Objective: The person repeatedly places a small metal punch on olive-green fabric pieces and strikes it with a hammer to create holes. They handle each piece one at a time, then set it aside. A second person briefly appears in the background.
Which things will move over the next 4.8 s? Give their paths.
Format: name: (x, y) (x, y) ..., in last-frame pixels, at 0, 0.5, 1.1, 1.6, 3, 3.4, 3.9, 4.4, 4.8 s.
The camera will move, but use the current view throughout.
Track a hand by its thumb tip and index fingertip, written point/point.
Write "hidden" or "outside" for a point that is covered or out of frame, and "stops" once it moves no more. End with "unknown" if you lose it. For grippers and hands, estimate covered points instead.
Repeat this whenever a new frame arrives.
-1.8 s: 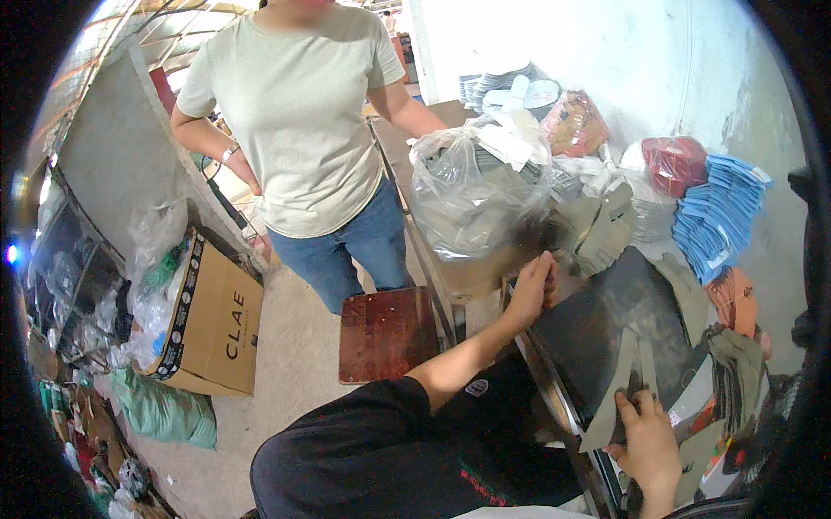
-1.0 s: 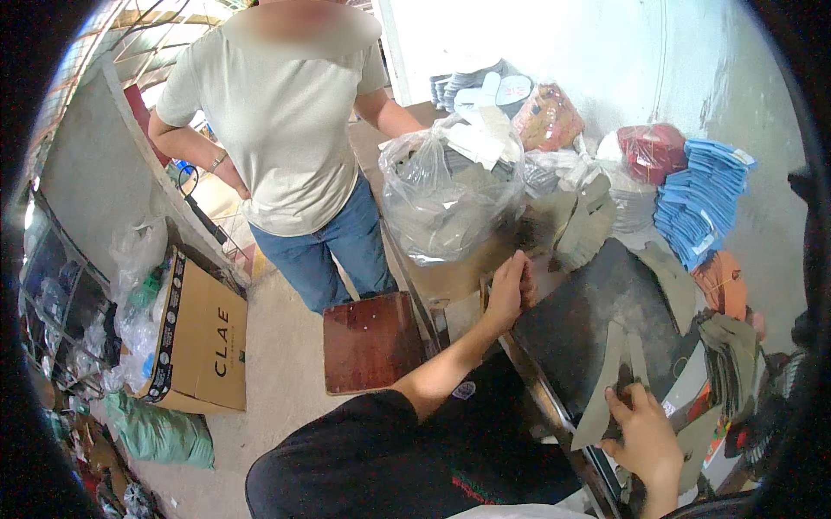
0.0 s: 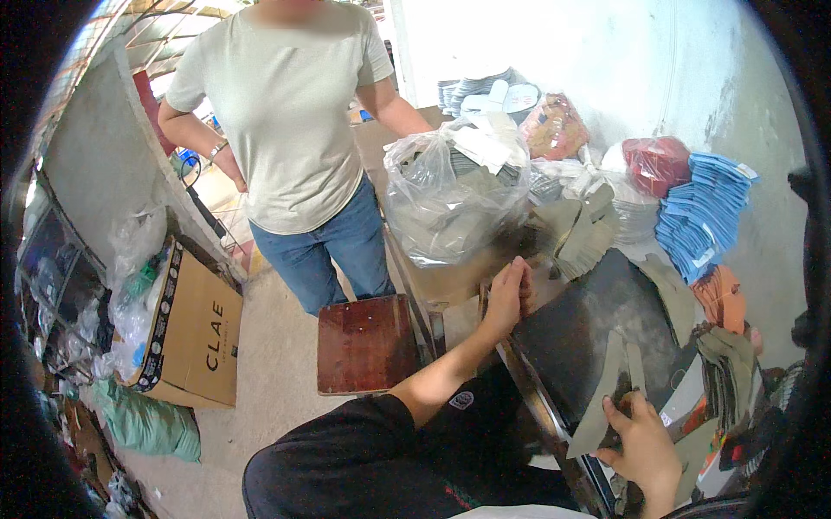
right hand: (598, 458)/(609, 406) (595, 456)/(609, 405) (594, 454)/(607, 404) (586, 453)/(595, 395) stops

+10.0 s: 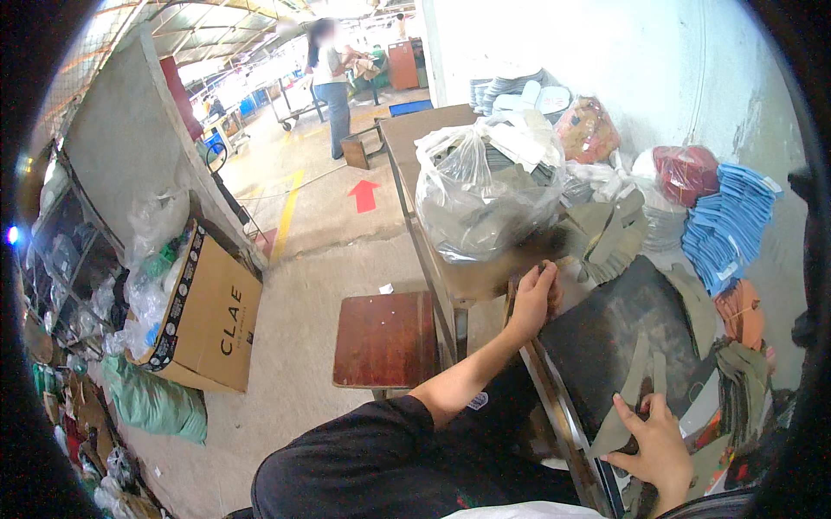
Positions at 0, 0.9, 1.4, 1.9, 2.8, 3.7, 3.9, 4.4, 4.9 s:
thin dark metal punch: (541, 267) (164, 195) (211, 170) (289, 150) (534, 137) (533, 139) (534, 139) (542, 138) (542, 145)
left hand: (551, 264)/(550, 281) (200, 181)/(176, 197) (228, 184)/(202, 165) (394, 113)/(398, 102) (533, 143)/(529, 140) (530, 144)/(530, 141) (532, 143)/(531, 140) (536, 143)/(536, 138) (535, 150)/(537, 145)
right hand: (605, 464)/(620, 402) (604, 467)/(619, 404) (606, 464)/(620, 401) (606, 465)/(620, 402) (606, 473)/(618, 406) (606, 474)/(619, 408) (607, 472)/(621, 405) (619, 461)/(621, 396) (620, 453)/(619, 398)

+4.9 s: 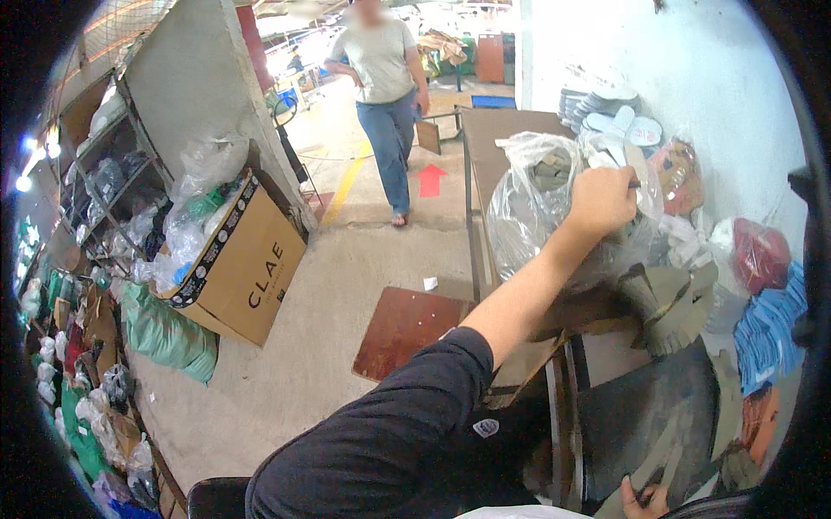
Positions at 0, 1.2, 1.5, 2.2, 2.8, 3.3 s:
right hand: outside/(626, 476) (617, 508)/(634, 488) (626, 501)/(643, 509) (630, 506)/(627, 477) (624, 495)/(673, 454) (625, 498)/(630, 483)

